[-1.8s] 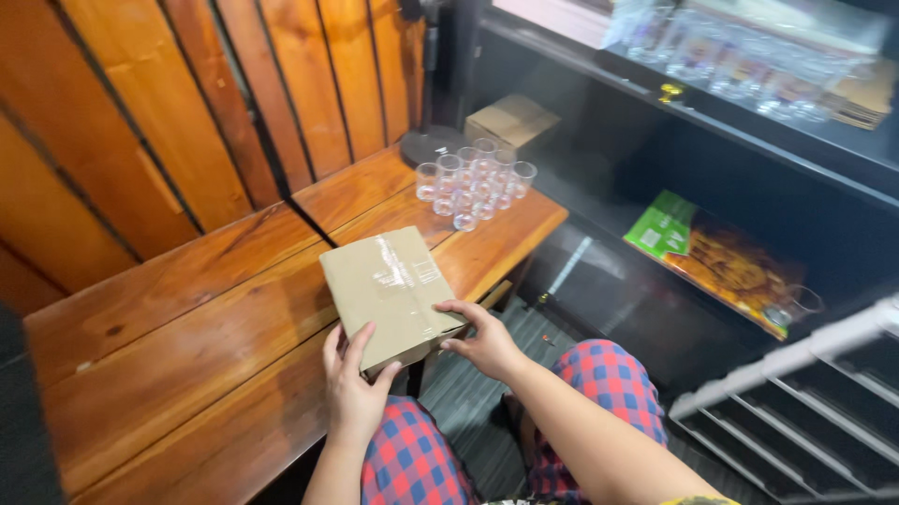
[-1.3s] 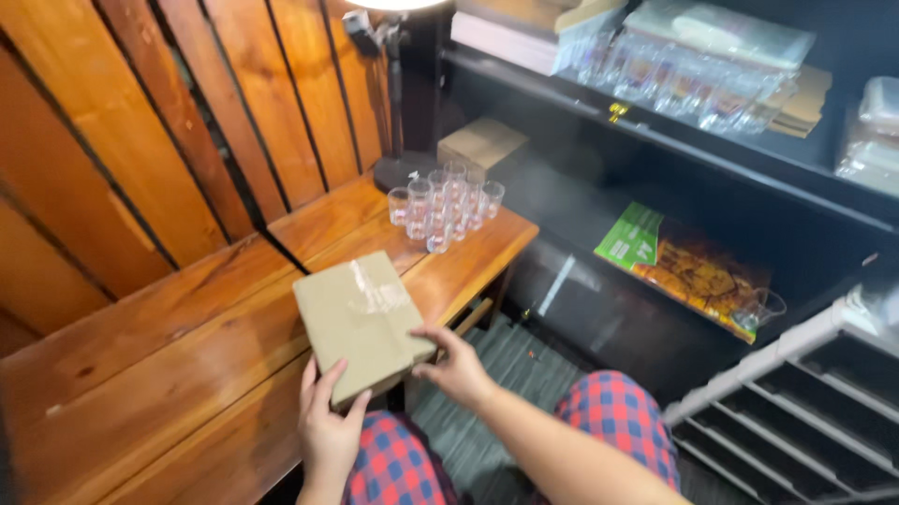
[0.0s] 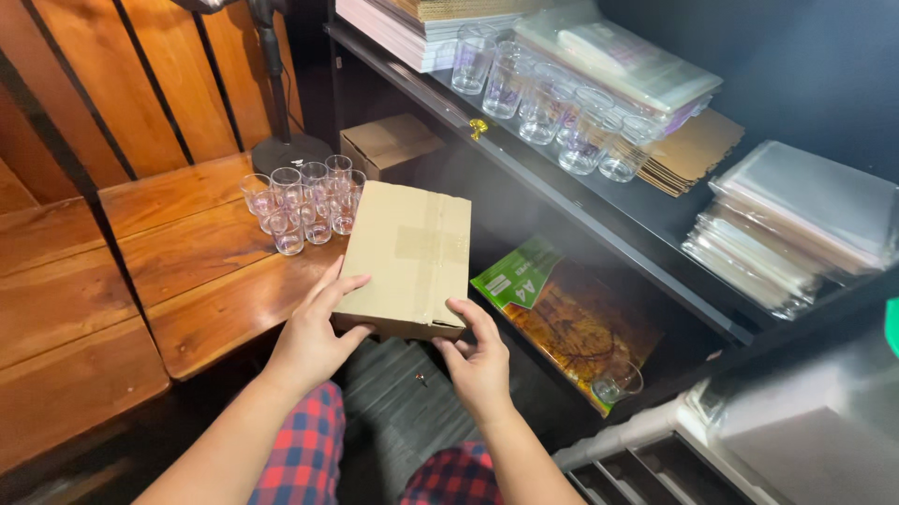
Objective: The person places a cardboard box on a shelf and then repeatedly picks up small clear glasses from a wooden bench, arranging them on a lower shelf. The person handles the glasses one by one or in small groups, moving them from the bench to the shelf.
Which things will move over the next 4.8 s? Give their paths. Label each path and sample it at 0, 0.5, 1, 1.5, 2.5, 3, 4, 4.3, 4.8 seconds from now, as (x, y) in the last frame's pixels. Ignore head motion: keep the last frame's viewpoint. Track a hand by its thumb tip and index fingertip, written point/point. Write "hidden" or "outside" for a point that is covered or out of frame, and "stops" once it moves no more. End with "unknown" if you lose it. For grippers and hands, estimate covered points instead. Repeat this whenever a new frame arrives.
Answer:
taped cardboard box: (407, 260) (400, 169) (388, 129) stops
left hand: (369, 331)/(368, 280) (354, 218)/(366, 169) (345, 150)/(361, 114) (347, 138)/(359, 108) (350, 141)/(356, 113) (333, 144)/(333, 118) (282, 261)/(270, 242) (287, 266)/(275, 238) (294, 272)/(280, 245)
right hand: (439, 340)/(451, 305) (413, 236)/(433, 202) (393, 175)/(405, 148) (385, 175)/(395, 145) (392, 174)/(401, 146) (399, 183)/(405, 165) (303, 271)/(320, 247) (297, 271)/(315, 241) (293, 271)/(305, 246)

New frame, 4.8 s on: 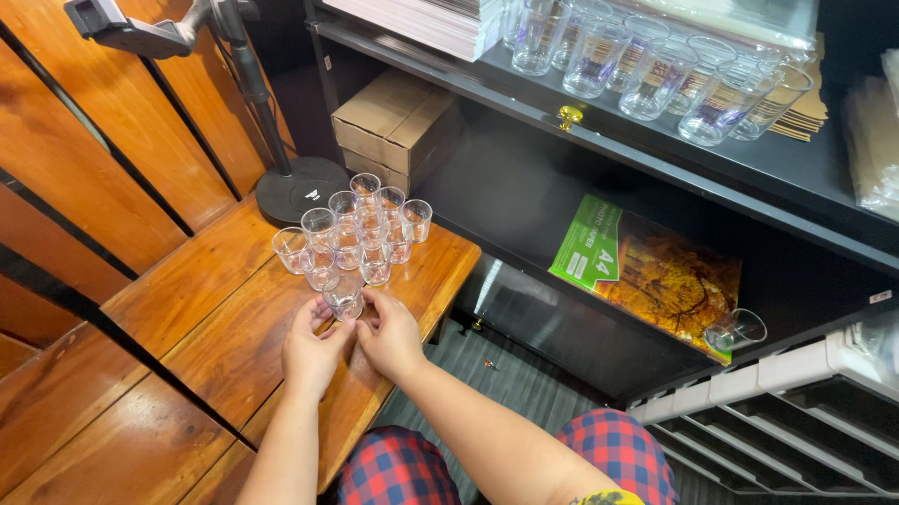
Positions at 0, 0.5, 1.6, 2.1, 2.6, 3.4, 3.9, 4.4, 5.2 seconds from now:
small clear glass: (344, 296) (343, 301) (353, 301) (546, 220) (778, 136) (796, 127) (806, 122) (814, 119) (814, 127)
left hand: (356, 322)/(325, 296) (358, 323)/(325, 304) (369, 320)/(332, 298) (562, 248)/(525, 210) (791, 170)/(754, 138) (800, 157)/(777, 127) (809, 166)/(791, 117) (817, 179)/(804, 122) (499, 344)/(482, 310)
right hand: (358, 324)/(360, 292) (355, 326)/(359, 299) (364, 322)/(368, 296) (552, 251)/(567, 219) (789, 167)/(818, 175) (800, 159)/(817, 154) (790, 161)/(812, 145) (782, 169)/(810, 145) (473, 357)/(482, 316)

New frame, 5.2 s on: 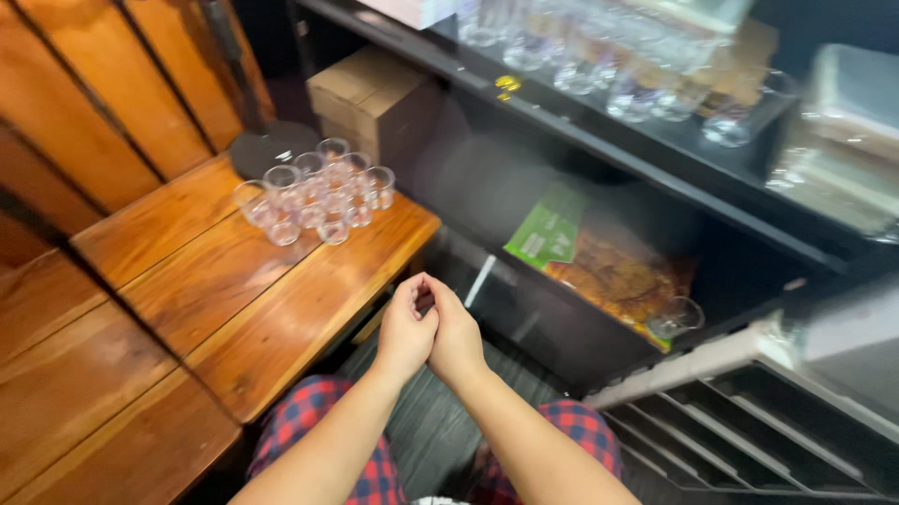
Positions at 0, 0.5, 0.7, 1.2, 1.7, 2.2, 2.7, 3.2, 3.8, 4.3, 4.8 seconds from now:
small clear glass: (332, 219) (332, 219) (332, 219) (332, 219) (332, 223) (331, 232) (331, 233) (336, 238) (495, 197) (685, 109) (706, 99)
left hand: (442, 307)/(430, 274) (353, 281)/(346, 264) (328, 259)/(327, 251) (332, 249)/(316, 231) (338, 253)/(320, 229) (340, 253)/(317, 229) (341, 253)/(319, 231) (345, 256)/(322, 235) (498, 226)/(477, 185) (675, 142)/(650, 106) (705, 124)/(679, 94)
right hand: (410, 313)/(424, 277) (339, 298)/(335, 268) (323, 275)/(327, 250) (348, 251)/(365, 226) (336, 252)/(351, 224) (333, 252)/(346, 226) (334, 254)/(345, 227) (345, 255)/(354, 232) (494, 227)/(519, 193) (666, 145)/(719, 115) (695, 122)/(727, 104)

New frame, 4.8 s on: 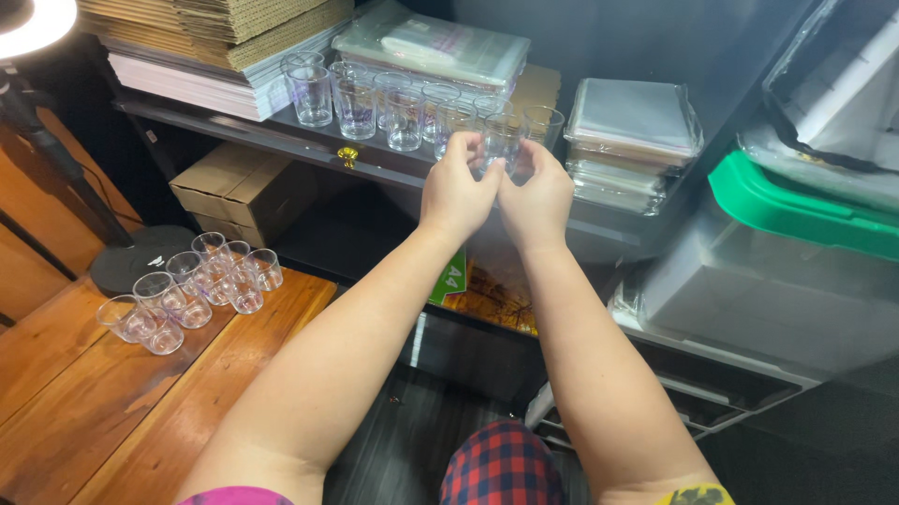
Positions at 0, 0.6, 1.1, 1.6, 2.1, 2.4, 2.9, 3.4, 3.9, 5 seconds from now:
small clear glass: (242, 290) (242, 290) (242, 290) (242, 290) (242, 290) (242, 290) (242, 290) (242, 290) (245, 295) (255, 306)
left hand: (502, 163)/(479, 143) (505, 170)/(484, 149) (503, 179)/(485, 155) (487, 204)/(478, 177) (352, 307)/(345, 286) (302, 358)/(299, 345) (253, 383)/(252, 375) (248, 329)/(237, 318) (254, 329)/(226, 305) (264, 321)/(237, 308)
right hand: (502, 161)/(521, 142) (502, 166)/(528, 144) (504, 176)/(532, 152) (489, 198)/(516, 168) (355, 298)/(360, 270) (300, 357)/(291, 337) (279, 377)/(274, 367) (256, 331)/(268, 301) (253, 327)/(265, 289) (263, 322)/(269, 299)

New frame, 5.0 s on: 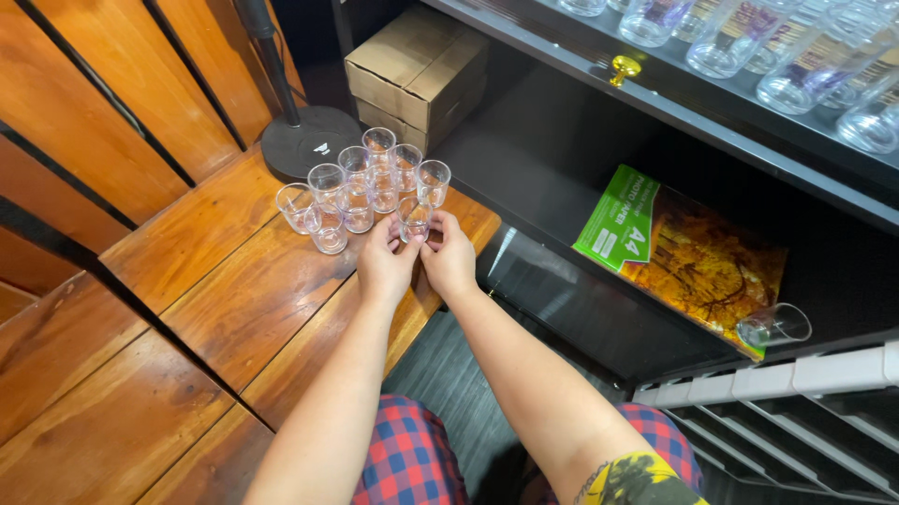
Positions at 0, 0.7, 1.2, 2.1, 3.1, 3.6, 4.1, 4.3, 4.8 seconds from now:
small clear glass: (413, 219) (597, 261) (711, 294) (735, 288) (743, 298) stops
left hand: (422, 238)/(395, 216) (593, 282)/(575, 250) (706, 310)/(685, 281) (721, 307)/(700, 287) (660, 303)/(654, 285) (553, 327)/(552, 312) (475, 331)/(465, 305) (428, 321)/(413, 296) (303, 257)/(288, 245)
right hand: (420, 239)/(429, 215) (590, 284)/(611, 263) (688, 305)/(718, 297) (701, 329)/(731, 307) (649, 324)/(673, 296) (548, 337)/(555, 310) (467, 338)/(466, 306) (420, 327)/(418, 297) (359, 279)/(363, 248)

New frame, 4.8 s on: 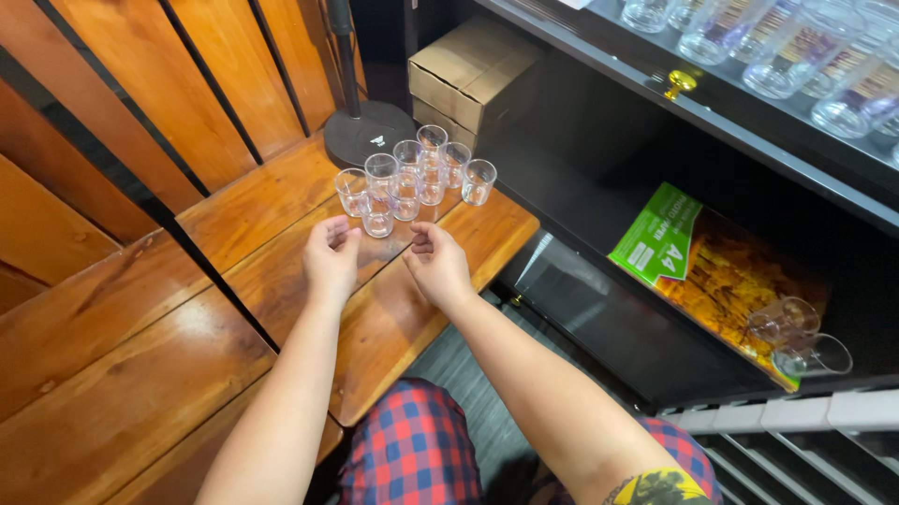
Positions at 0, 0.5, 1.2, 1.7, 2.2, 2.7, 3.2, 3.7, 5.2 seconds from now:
small clear glass: (377, 212) (381, 211) (383, 218) (384, 221) (422, 229) (601, 269) (717, 302) (722, 306) (740, 310)
left hand: (358, 231)/(346, 218) (377, 227)/(359, 207) (391, 240)/(366, 216) (392, 243)/(369, 217) (428, 251)/(406, 221) (605, 292)/(587, 258) (721, 329)/(706, 289) (725, 326)/(708, 291) (724, 327)/(727, 293)
right hand: (407, 255)/(414, 228) (386, 243)/(398, 210) (386, 236)/(399, 216) (388, 239)/(398, 215) (427, 249)/(439, 227) (599, 291)/(617, 271) (701, 325)/(731, 308) (701, 325)/(732, 311) (709, 333)/(746, 329)

